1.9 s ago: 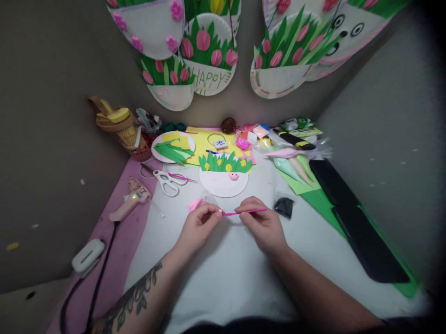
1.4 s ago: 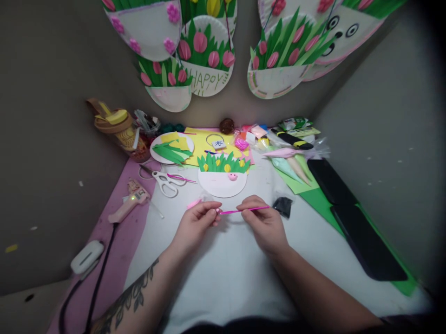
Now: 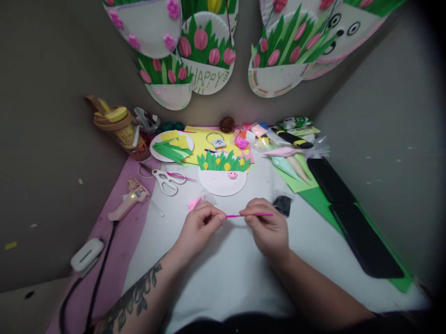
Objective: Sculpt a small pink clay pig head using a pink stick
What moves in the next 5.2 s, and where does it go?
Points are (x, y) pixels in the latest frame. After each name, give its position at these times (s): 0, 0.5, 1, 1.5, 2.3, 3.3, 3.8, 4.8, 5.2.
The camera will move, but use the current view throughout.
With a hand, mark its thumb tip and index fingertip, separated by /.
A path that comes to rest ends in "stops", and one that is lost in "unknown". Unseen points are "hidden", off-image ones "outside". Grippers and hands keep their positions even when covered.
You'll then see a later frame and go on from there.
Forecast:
pink sculpting stick: (249, 215) (254, 203) (228, 230) stops
small plastic bag of pink clay: (196, 202) (196, 202) (196, 202) (196, 202) (190, 210) (219, 198) (223, 213) (222, 216) (224, 222)
left hand: (226, 215)/(226, 222) (211, 200)/(214, 213) (219, 213)/(214, 193) (228, 218)/(236, 216) (186, 192)/(186, 191) (193, 198)/(190, 190) (222, 211)/(221, 202) (212, 211)/(214, 215) (217, 215)/(219, 221)
right hand: (244, 215)/(240, 215) (254, 198)/(249, 202) (232, 216)/(229, 215) (230, 218)/(222, 216) (213, 196)/(216, 202) (232, 199)/(231, 200) (230, 213)/(228, 216) (231, 211)/(228, 218) (229, 213)/(230, 220)

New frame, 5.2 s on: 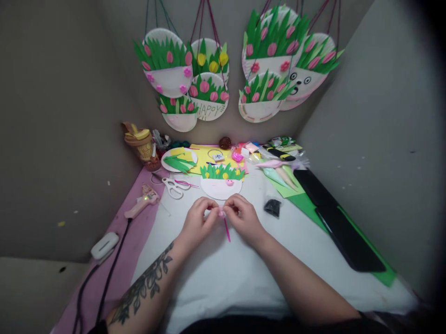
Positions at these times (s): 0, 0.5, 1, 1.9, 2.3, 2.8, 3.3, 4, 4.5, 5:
small plastic bag of pink clay: (222, 212) (218, 213) (220, 217) (272, 183) stops
left hand: (216, 208)/(217, 214) (214, 208)/(216, 214) (216, 210)/(216, 216) (209, 227)/(214, 224) (216, 227)/(216, 229) (217, 211)/(217, 207) (204, 203)/(206, 200) (198, 200)/(199, 196) (204, 200)/(203, 200) (206, 201)/(204, 200)
right hand: (226, 207)/(226, 213) (225, 208)/(224, 212) (221, 211)/(221, 216) (279, 181)/(289, 179) (271, 182)/(277, 176) (250, 188)/(250, 181) (238, 193)/(236, 187) (239, 192)/(238, 186) (238, 199)/(236, 192) (240, 204)/(236, 199)

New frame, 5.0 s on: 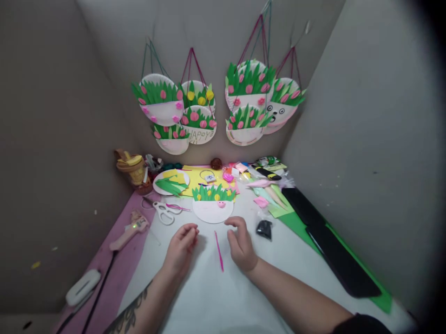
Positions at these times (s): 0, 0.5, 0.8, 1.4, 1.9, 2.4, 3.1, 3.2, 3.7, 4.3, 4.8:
left hand: (198, 228)/(196, 227) (200, 235)/(197, 233) (198, 230)/(196, 226) (205, 232)/(204, 226) (214, 237)/(215, 243) (194, 222)/(209, 224) (190, 224)/(211, 217) (192, 225)/(214, 219) (184, 225)/(207, 217) (177, 223)/(206, 211) (176, 223)/(206, 210)
right hand: (232, 230)/(227, 224) (233, 236)/(228, 233) (228, 232)/(223, 230) (219, 236)/(215, 236) (214, 242)/(208, 238) (213, 245)/(208, 243) (206, 252)/(201, 251) (207, 248)/(202, 251) (206, 267)/(196, 252) (205, 277)/(196, 256) (211, 277)/(200, 251)

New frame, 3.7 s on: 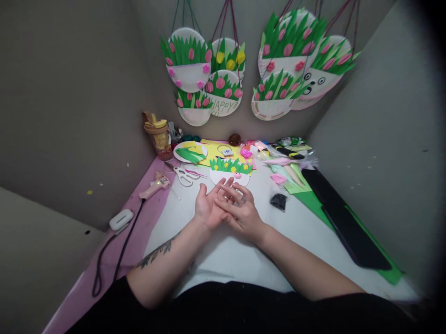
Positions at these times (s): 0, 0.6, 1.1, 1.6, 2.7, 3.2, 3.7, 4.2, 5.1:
right hand: (223, 215)/(214, 202) (222, 221)/(214, 205) (228, 220)/(219, 200) (221, 230)/(214, 210) (223, 219)/(217, 204) (222, 222)/(215, 208) (220, 221)/(214, 208) (221, 219)/(214, 206) (225, 205)/(220, 205)

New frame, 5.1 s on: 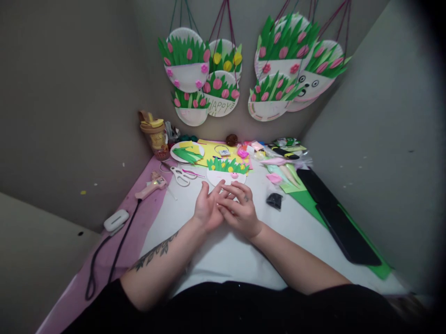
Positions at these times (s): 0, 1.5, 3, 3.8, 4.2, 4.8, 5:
left hand: (206, 181)/(227, 179) (197, 179)/(222, 174) stops
right hand: (222, 205)/(217, 204) (215, 225)/(212, 204) (212, 229)/(211, 207) (214, 225)/(211, 203) (213, 225)/(210, 205) (215, 219)/(213, 202) (212, 221)/(211, 199)

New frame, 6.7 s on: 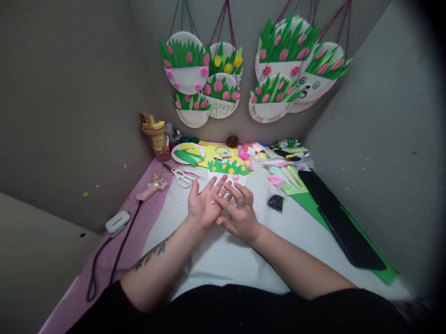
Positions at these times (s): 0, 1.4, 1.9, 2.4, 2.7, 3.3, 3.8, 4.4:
tiny pink clay ball: (213, 202) (237, 199) (237, 201) (237, 199) (235, 200) (235, 200) (236, 205) hidden
left hand: (195, 178)/(216, 175) (239, 199)/(238, 207) (238, 199)/(238, 205) (238, 199)/(238, 202) (237, 196)/(238, 199) (222, 187)/(233, 192) (215, 184)/(229, 188) (205, 184)/(231, 182)
right hand: (215, 219)/(214, 197) (240, 201)/(238, 200) (238, 202)/(239, 201) (239, 201)/(236, 199) (238, 201)/(239, 200) (239, 201)/(235, 199) (235, 205)/(236, 204) (225, 210)/(222, 209)

